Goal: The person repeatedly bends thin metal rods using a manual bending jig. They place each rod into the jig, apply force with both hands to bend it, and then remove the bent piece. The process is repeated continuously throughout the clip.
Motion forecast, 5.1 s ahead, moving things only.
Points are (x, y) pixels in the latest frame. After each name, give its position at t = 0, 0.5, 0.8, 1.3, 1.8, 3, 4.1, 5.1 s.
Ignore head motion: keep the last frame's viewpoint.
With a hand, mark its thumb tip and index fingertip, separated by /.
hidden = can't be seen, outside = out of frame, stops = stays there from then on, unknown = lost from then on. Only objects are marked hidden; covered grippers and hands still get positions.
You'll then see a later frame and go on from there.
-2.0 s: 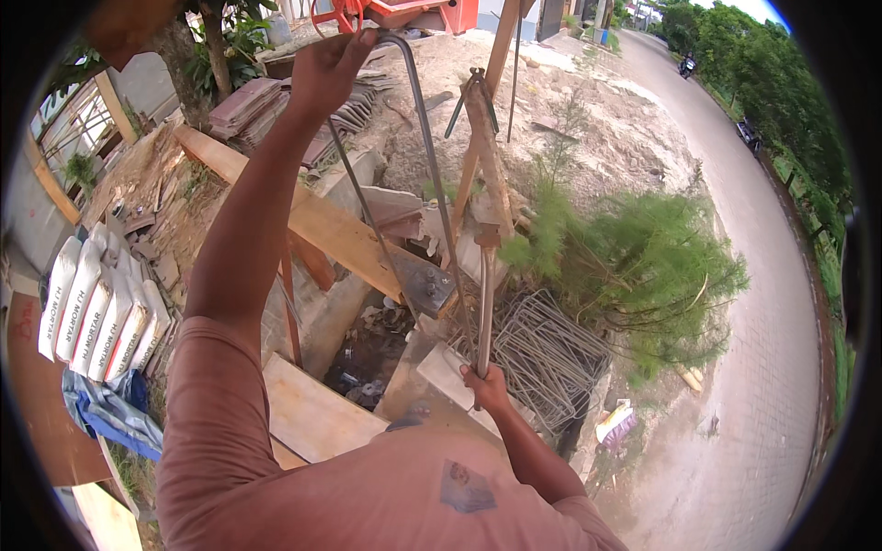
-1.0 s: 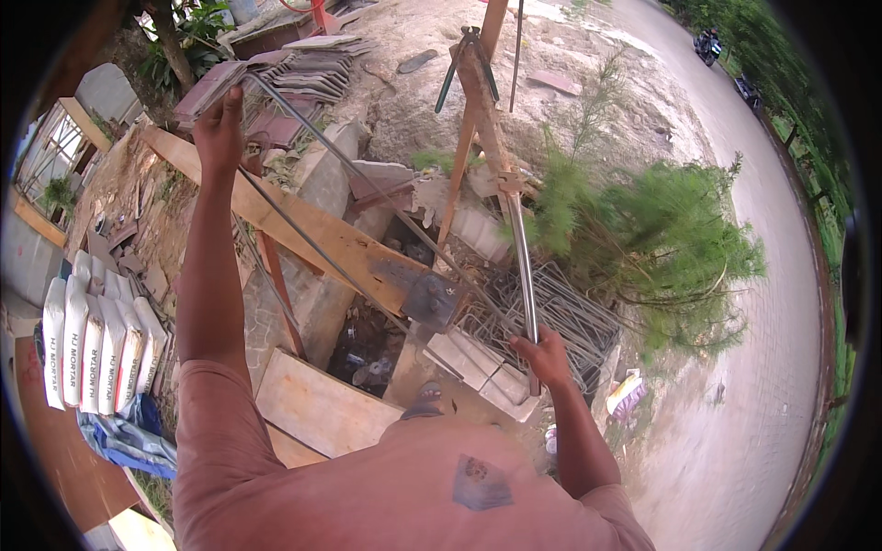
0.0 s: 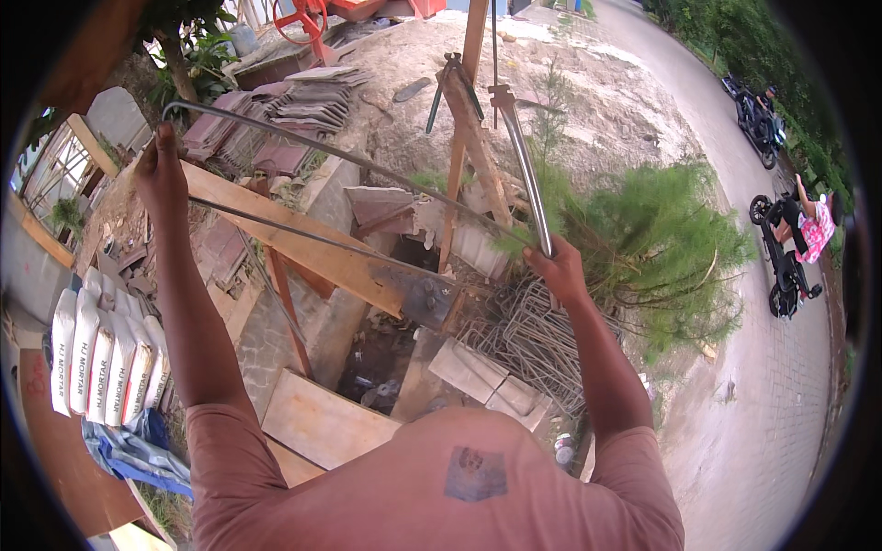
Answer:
steel rebar bending wrench: (528, 176) (517, 253) (526, 287) (521, 247) (480, 285) (509, 294) (560, 308) (530, 294)
rebar rod bent into a stirrup: (372, 168) (397, 277) (400, 286) (353, 237) (316, 303) (388, 271) (380, 275) (383, 290)
left hand: (166, 130)/(177, 156) (269, 239)/(262, 247) (281, 246)/(283, 257) (162, 168)/(179, 174) (142, 254)/(165, 250) (319, 255)/(304, 244) (299, 243)/(281, 227) (291, 243)/(274, 225)
right hand: (526, 255)/(536, 253) (522, 328)/(534, 323) (524, 343)/(534, 343) (529, 332)/(543, 312) (484, 339)/(497, 333) (517, 352)/(530, 351) (593, 331)/(602, 332) (559, 250)/(555, 248)

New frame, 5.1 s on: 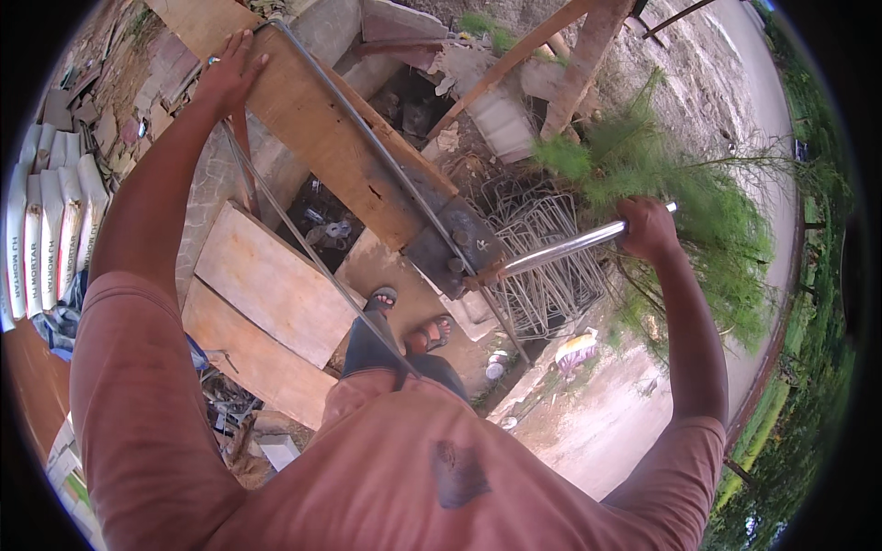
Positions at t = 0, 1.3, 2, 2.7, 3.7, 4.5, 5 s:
steel rebar bending wrench: (568, 248) (493, 335) (386, 274) (749, 210) (544, 202) (580, 268) (573, 255)
rebar rod bent into a stirrup: (379, 149) hidden (382, 121) (473, 78) (380, 150) (360, 145) (360, 152)
right hand: (629, 225)/(625, 218) (494, 390)/(503, 392) (409, 369)/(419, 360) (597, 296)/(589, 316) (491, 294)/(490, 307) (651, 239)/(653, 239) (633, 217)/(641, 216)

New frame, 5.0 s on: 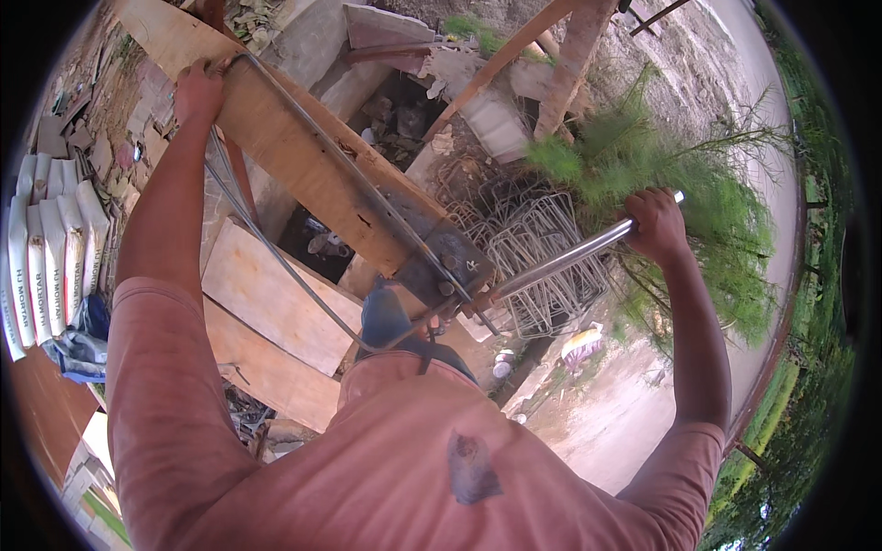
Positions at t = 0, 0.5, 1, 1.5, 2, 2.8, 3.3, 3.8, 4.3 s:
steel rebar bending wrench: (568, 260) (533, 294) (446, 370) (557, 320) (587, 291) (550, 299) (546, 299) (564, 343) (590, 337)
rebar rod bent into a stirrup: (351, 168) (337, 130) (340, 112) (356, 156) (448, 245) (417, 207) (423, 208) (423, 213) (431, 214)
left hand: (223, 59)/(205, 57) (216, 37)/(213, 26) (230, 41)/(225, 29) (291, 207)/(301, 175) (293, 222)/(283, 218) (319, 217)/(309, 233) (325, 218)/(314, 239) (327, 221)/(318, 240) (333, 226)/(323, 247)
right hand: (628, 219)/(635, 217) (607, 296)/(613, 307) (455, 441)/(461, 449) (539, 390)/(542, 402) (551, 357)/(552, 368) (543, 376)/(545, 380) (555, 370)/(555, 377) (613, 381)/(638, 388) (656, 333)/(679, 320)

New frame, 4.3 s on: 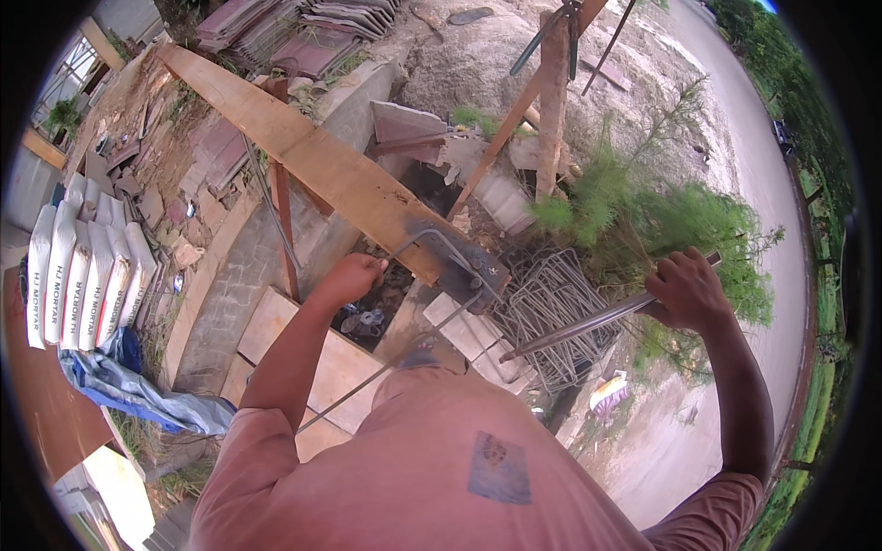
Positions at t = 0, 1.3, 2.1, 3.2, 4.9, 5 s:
steel rebar bending wrench: (593, 322) (562, 297) (559, 260) (517, 347) (480, 367) (476, 361)
rebar rod bent into a stirrup: (458, 253) (450, 256) (447, 261) (437, 220) (447, 223) (437, 217)
left hand: (384, 263)/(374, 282) (379, 260)/(368, 285) (375, 265)/(364, 288) (373, 238)/(359, 250) (357, 276)/(351, 260) (352, 277)/(346, 270)
right hand: (646, 305)/(659, 286) (624, 299)/(628, 298) (598, 229)/(608, 225) (543, 409)/(557, 417) (473, 436)/(486, 440) (476, 431)/(489, 435)

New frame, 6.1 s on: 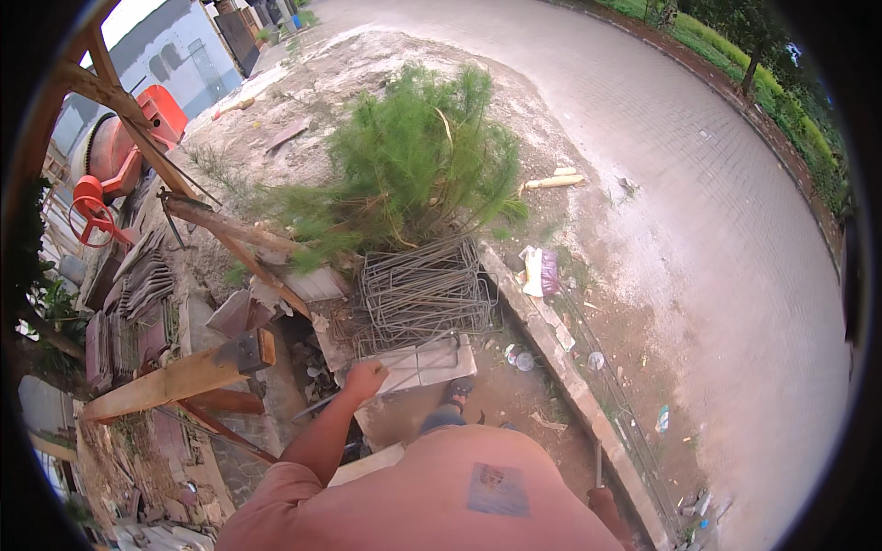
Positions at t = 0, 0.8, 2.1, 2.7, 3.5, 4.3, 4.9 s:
steel rebar bending wrench: (598, 464) hidden (218, 341) (215, 339) (252, 369) (336, 360) (387, 352)
straight thin rebar rod: hidden hidden (226, 434) (206, 446) (201, 455) (221, 486) (186, 398)
left hand: (389, 370)/(381, 372) (371, 465)/(362, 460) (297, 453)/(302, 456) (259, 463)/(267, 463) (251, 477)/(255, 470) (325, 506)/(338, 501) (244, 387)/(253, 382)
right hand: (592, 494)/(593, 494) (577, 453)/(586, 453) (239, 350)/(242, 335) (238, 350)/(241, 334) (308, 374)/(318, 369) (422, 332)/(430, 323) (424, 350)/(432, 335)

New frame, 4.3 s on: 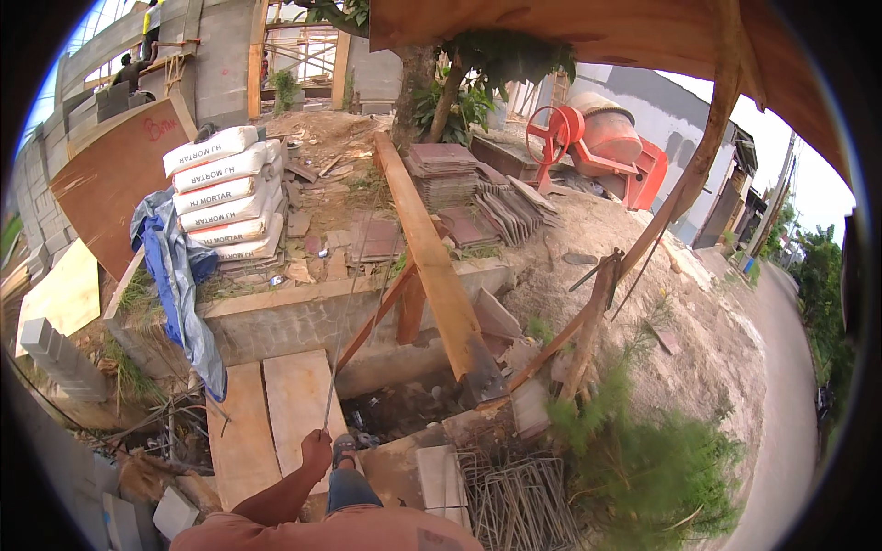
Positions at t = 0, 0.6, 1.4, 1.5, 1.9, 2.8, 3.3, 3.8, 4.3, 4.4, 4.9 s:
steel rebar bending wrench: (473, 456) (473, 494) (610, 495) (607, 467) (547, 437) (575, 521) (562, 537) (552, 539) (538, 474) (536, 472) (547, 450)
straight thin rebar rod: (345, 317) (438, 307) (481, 387) (482, 380) (469, 342) (480, 391) (479, 397) (477, 414) (475, 431) (475, 425) hidden
left hand: (326, 429)/(329, 441) (464, 395)/(468, 404) (523, 507)/(520, 518) (524, 522)/(515, 532) (474, 441)/(469, 443) (474, 337)/(467, 317) (478, 337)/(469, 317) unknown
right hand: (494, 531)/(502, 536) (474, 529)/(486, 534) (564, 545)/(565, 549) (562, 516)/(563, 518) (514, 485)/(521, 488) (531, 550)/outside outside outside (581, 493)/(584, 489) (584, 482)/(587, 479) (587, 448)/(592, 445)

